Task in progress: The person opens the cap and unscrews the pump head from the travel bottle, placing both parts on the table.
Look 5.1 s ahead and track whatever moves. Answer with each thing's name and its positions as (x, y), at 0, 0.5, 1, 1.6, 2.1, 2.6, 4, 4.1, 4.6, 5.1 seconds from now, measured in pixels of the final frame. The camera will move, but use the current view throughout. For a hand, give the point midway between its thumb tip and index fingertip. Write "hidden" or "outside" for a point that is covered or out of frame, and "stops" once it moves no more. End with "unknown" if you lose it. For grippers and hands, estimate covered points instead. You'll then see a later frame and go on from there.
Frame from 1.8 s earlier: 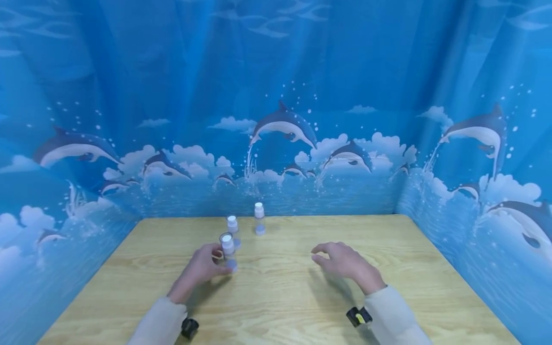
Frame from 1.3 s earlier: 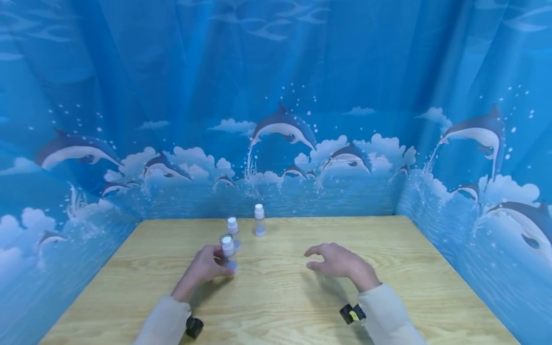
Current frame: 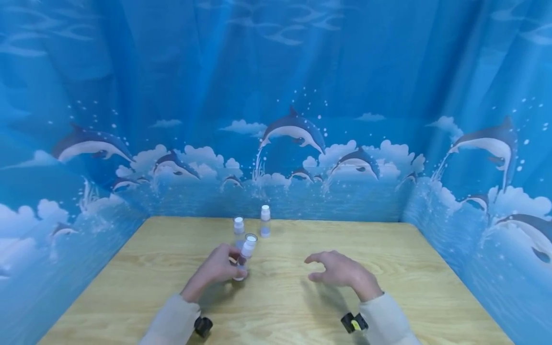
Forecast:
clear travel bottle: (241, 265) (243, 265) (248, 267) (254, 275) (258, 277) (262, 281) (263, 284) (263, 284) (264, 286) (265, 290)
clear plastic cap: (250, 243) (254, 246) (263, 251) (273, 261) (280, 268) (284, 271) (285, 277) (285, 277) (286, 281) (287, 284)
white pump head: (248, 246) (253, 249) (260, 254) (270, 263) (277, 270) (280, 273) (282, 279) (282, 279) (283, 281) (283, 284)
left hand: (244, 271) (245, 272) (250, 274) (255, 282) (258, 286) (263, 289) (264, 293) (264, 293) (265, 295) (265, 298)
right hand: (306, 272) (305, 271) (306, 270) (303, 269) (296, 269) (291, 271) (282, 280) (282, 280) (276, 285) (278, 287)

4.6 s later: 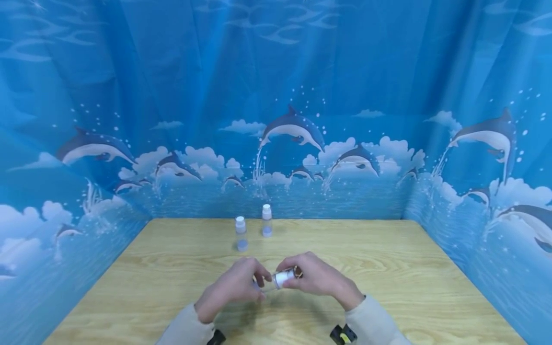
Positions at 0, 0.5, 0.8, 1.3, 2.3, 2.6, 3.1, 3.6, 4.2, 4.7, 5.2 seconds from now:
clear travel bottle: (266, 284) (267, 287) (256, 286) (255, 283) stops
clear plastic cap: (287, 277) (288, 280) (293, 278) (292, 277) (292, 275) (295, 273) (305, 265) (313, 260) (325, 255) (334, 252) (344, 249)
white pump head: (285, 278) (285, 281) (273, 282) (273, 279) stops
left hand: (267, 292) (267, 295) (257, 295) (256, 292) stops
right hand: (277, 282) (279, 284) (293, 278) (292, 278) (293, 276) (296, 275) (304, 268) (312, 263) (323, 258) (336, 252) (345, 251)

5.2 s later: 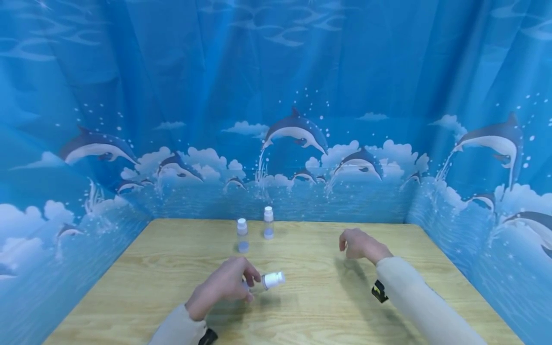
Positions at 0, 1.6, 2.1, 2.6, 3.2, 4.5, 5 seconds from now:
clear plastic cap: (347, 253) hidden hidden hidden (378, 253) stops
right hand: (347, 254) (372, 249) (375, 250) (367, 245) (321, 245) (299, 267) (297, 270)

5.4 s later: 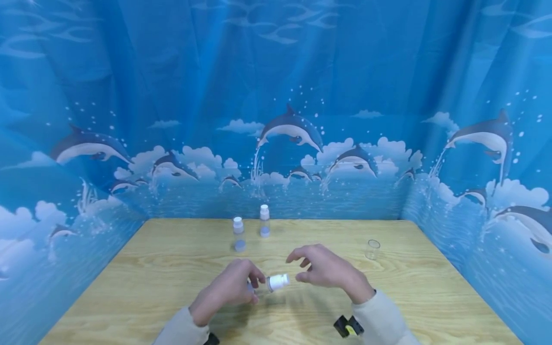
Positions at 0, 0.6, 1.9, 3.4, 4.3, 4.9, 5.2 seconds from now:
right hand: (291, 272) (281, 282) (275, 290) (274, 292) (271, 284) (270, 283) (267, 273)

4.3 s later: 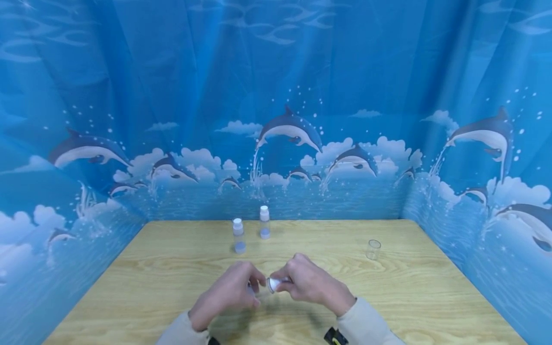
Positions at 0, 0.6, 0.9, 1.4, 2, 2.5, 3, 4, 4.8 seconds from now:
right hand: (271, 285) (271, 284) (267, 275) (269, 283) (270, 284) (271, 285) (268, 278) stops

